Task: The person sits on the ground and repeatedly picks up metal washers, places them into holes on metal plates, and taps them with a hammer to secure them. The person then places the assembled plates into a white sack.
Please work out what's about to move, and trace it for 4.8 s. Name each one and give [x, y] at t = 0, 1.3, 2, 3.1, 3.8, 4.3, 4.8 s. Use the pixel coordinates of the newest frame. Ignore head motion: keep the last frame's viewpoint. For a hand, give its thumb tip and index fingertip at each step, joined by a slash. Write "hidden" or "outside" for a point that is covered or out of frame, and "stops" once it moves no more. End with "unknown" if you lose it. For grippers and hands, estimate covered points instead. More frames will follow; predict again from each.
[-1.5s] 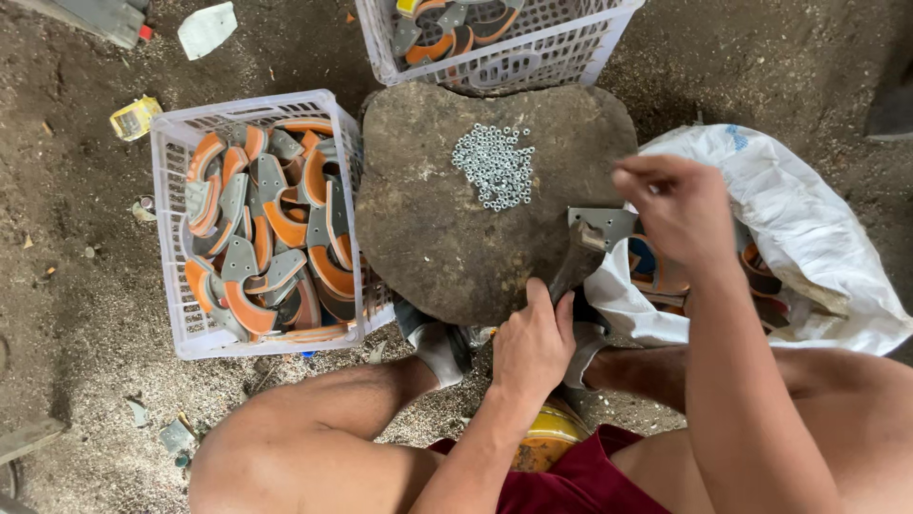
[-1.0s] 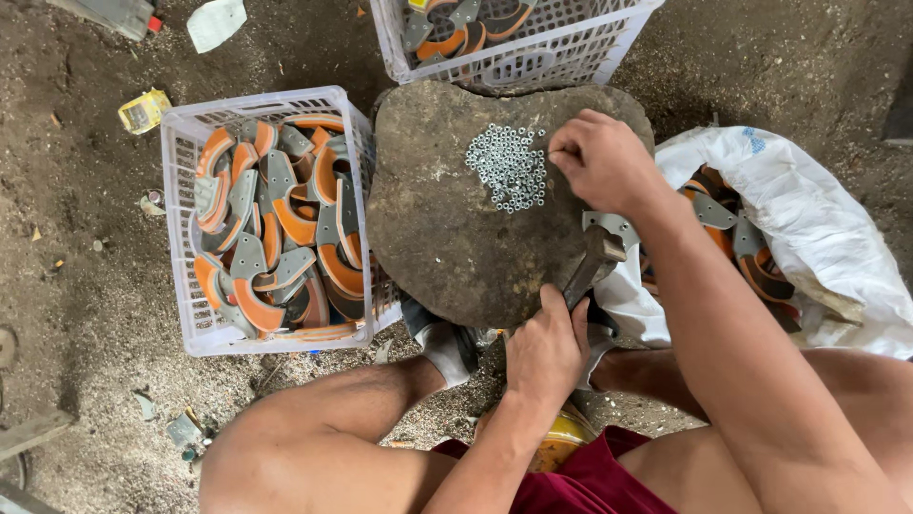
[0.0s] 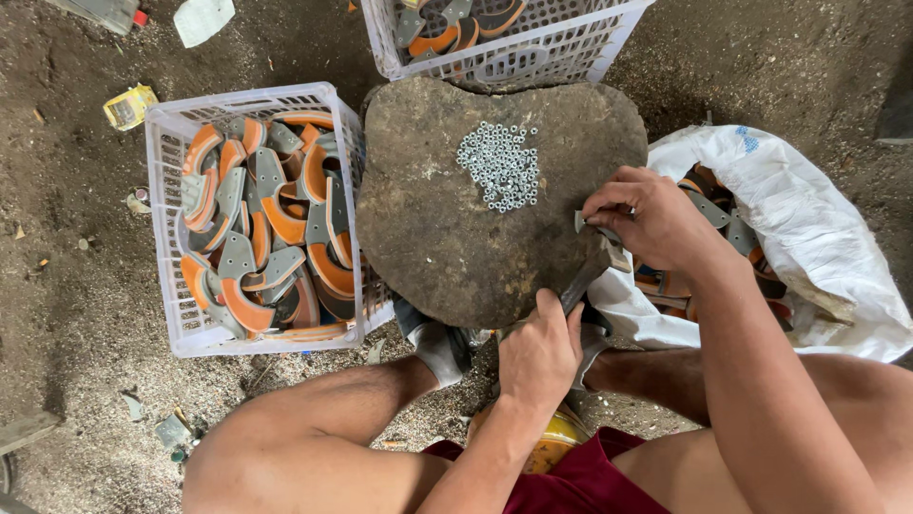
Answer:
hammer: [586, 276] [572, 253] [551, 286] [557, 336] [516, 284] [523, 282] [533, 279]
grey metal plate with curved handle: [611, 226] [649, 225] [644, 221] [643, 222] [673, 252] [672, 281] [685, 293]
left hand: [579, 306]/[551, 310] [602, 300]/[574, 280] [612, 314]/[600, 286] [609, 323]/[596, 315] [545, 311]/[526, 320] [547, 313]/[527, 319] [545, 317]/[526, 294]
right hand: [595, 221]/[586, 213] [653, 230]/[658, 213] [656, 227]/[660, 209] [658, 228]/[663, 209] [703, 252]/[687, 233] [706, 273]/[682, 246] [695, 272]/[651, 281]

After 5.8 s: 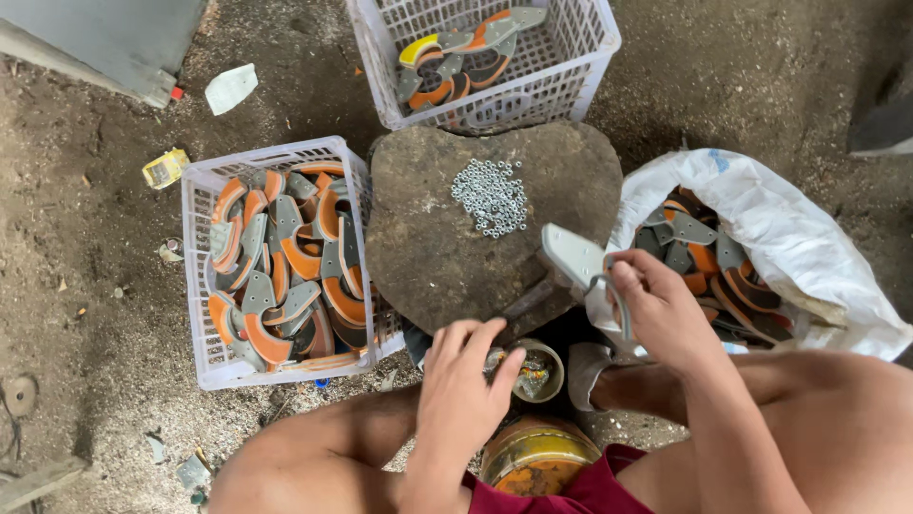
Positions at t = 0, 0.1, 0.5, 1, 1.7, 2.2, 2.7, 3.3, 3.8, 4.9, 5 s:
hammer: [525, 303] [521, 306] [513, 307] [513, 307] [513, 307] [513, 307] [513, 307] [540, 282] [540, 267] [554, 269] [554, 266]
grey metal plate with curved handle: [591, 268] [589, 217] hidden hidden hidden hidden hidden hidden hidden hidden hidden
grey metal plate with curved orange-black handle: hidden hidden hidden hidden hidden [703, 252] [604, 225] [604, 226] [591, 222] [606, 234] [600, 232]
left hand: [518, 355]/[497, 324] [502, 365]/[485, 333] unknown
right hand: [610, 264]/[599, 264] [613, 224]/[606, 220] [648, 120]/[658, 93] [680, 276]/[698, 271] [711, 282]/[726, 248] [722, 217]/[721, 209] [586, 217]/[586, 197] [591, 255]/[593, 191] [586, 243]/[588, 195] [623, 233]/[620, 218] [604, 203]/[601, 189]

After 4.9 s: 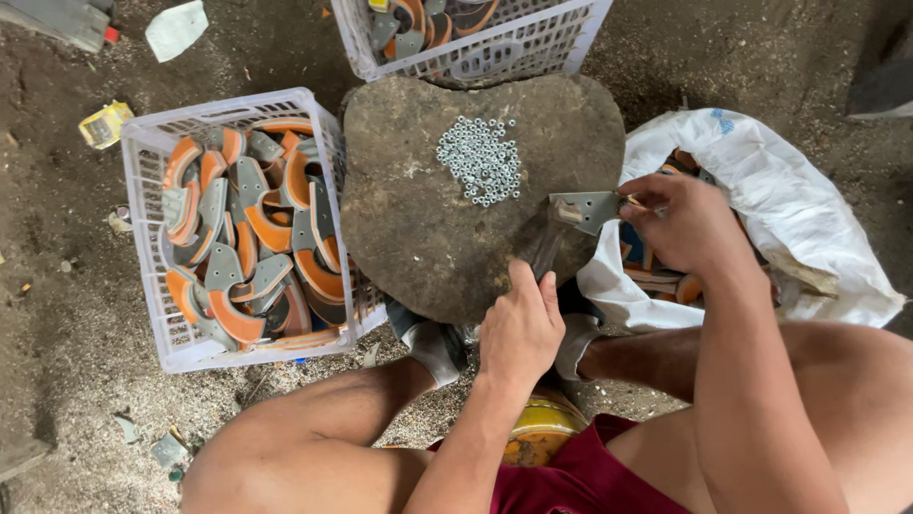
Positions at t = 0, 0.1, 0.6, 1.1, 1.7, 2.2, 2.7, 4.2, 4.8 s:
right hand: [625, 208]/[622, 190] [605, 175]/[602, 159] [549, 133]/[551, 129] [604, 211]/[600, 196] [602, 212]/[599, 199] [601, 216]/[595, 202] [603, 218]/[598, 198] [601, 219]/[600, 205] [652, 216]/[660, 198]

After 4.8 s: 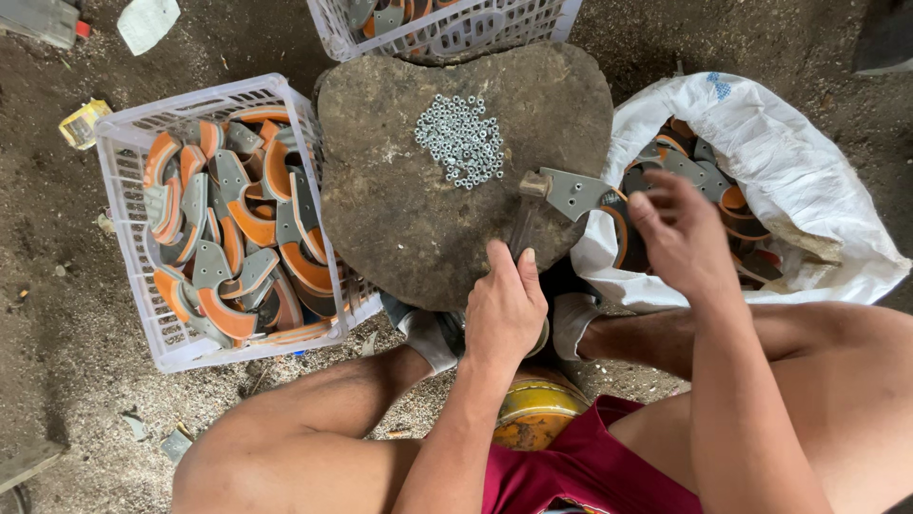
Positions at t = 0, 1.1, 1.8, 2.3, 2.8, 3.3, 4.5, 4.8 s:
hammer: [524, 224] [554, 205] [575, 211] [585, 210] [521, 219] [526, 227] [507, 234] [492, 238]
grey metal plate with curved orange-black handle: [593, 196] [602, 192] [603, 180] [610, 190] [593, 184] [588, 188] [637, 193] [669, 180]
left hand: [530, 253]/[509, 259] [555, 254]/[533, 243] [571, 256]/[549, 243] [576, 262]/[553, 243] [532, 253]/[514, 255] [535, 257]/[507, 253] [518, 258]/[507, 264] [501, 264]/[496, 272]
right hand: [633, 192]/[643, 173] [614, 198]/[616, 193] [613, 191]/[617, 185] [612, 197]/[614, 190] [615, 193]/[618, 189] [613, 185]/[625, 177] [628, 196]/[608, 188] [673, 201]/[627, 195]

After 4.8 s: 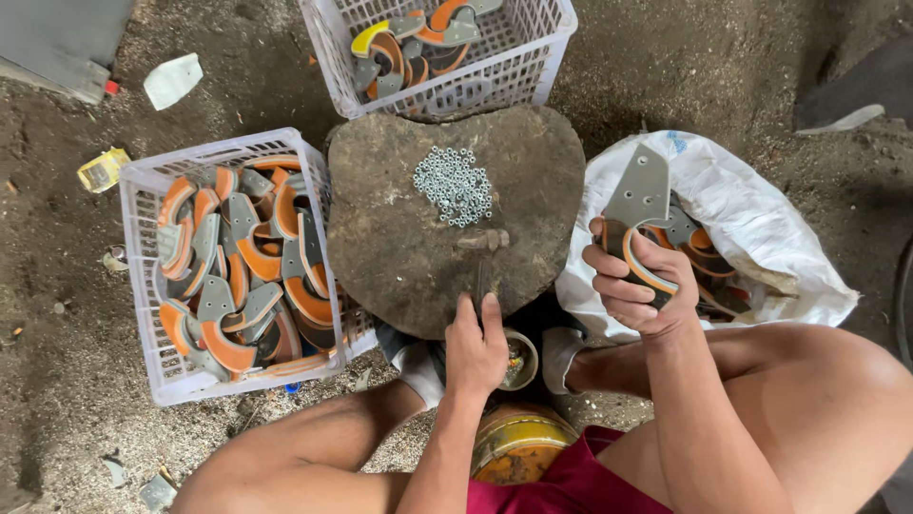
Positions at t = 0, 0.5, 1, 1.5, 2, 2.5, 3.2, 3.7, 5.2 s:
hammer: [482, 271] [487, 272] [513, 267] [510, 264] [511, 262] [512, 262] [512, 258] [557, 265] [524, 273]
grey metal plate with curved orange-black handle: [636, 217] [594, 219] [564, 232] [544, 234] [548, 232] [557, 233] [572, 231] [567, 230] [557, 225]
left hand: [491, 295]/[487, 303] [496, 296]/[490, 302] [516, 293]/[494, 288] [513, 289]/[490, 292] [514, 288]/[491, 290] [517, 286]/[489, 282] [519, 287]/[493, 286] [546, 313]/[526, 300] [526, 301]/[497, 298]
right hand: [641, 235]/[601, 231] [610, 228]/[610, 209] [577, 240]/[579, 217] [472, 175]/[465, 162] [563, 231]/[557, 222] [557, 247]/[550, 238] [580, 235]/[590, 206] [580, 243]/[585, 228] [567, 216]/[575, 196]

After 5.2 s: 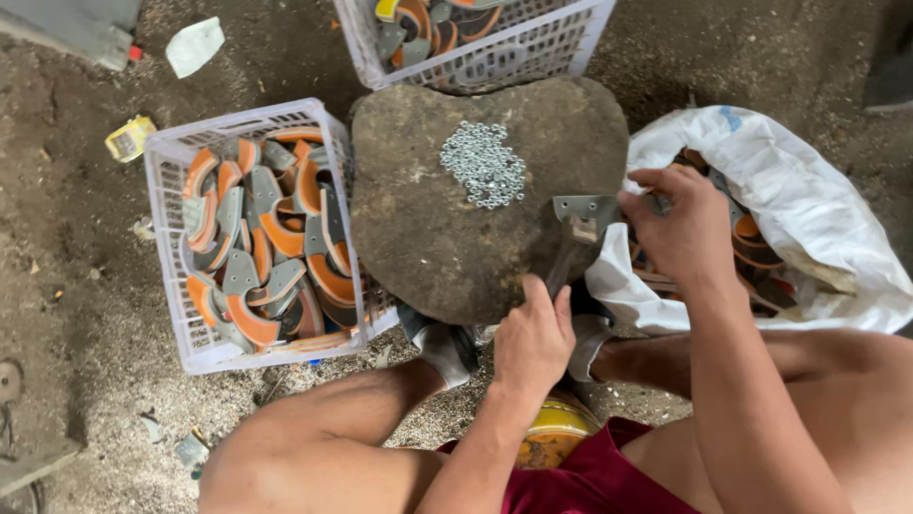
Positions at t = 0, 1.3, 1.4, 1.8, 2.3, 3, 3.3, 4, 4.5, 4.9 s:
hammer: [565, 260] [565, 261] [566, 261] [565, 261] [564, 260] [554, 255] [587, 259] [555, 230] [542, 227] [522, 263]
grey metal plate with curved orange-black handle: [606, 210] [584, 208] [585, 209] [586, 209] [586, 209] [606, 215] [619, 215] [615, 214] [608, 217] [614, 225]
left hand: [566, 289]/[533, 284] [561, 292]/[537, 296] [562, 291]/[537, 296] [562, 291]/[538, 299] [562, 293]/[540, 302] [558, 284]/[536, 289] [575, 298]/[555, 283] [558, 258]/[530, 258] [548, 259]/[522, 260] [532, 285]/[519, 288]
right hand: [617, 201]/[627, 179] [567, 207]/[563, 198] [568, 208]/[564, 199] [568, 207]/[568, 196] [570, 206]/[571, 195] [612, 229]/[617, 217] [615, 231]/[630, 213] [615, 228]/[628, 214] [614, 229]/[629, 214] [621, 244]/[629, 227]

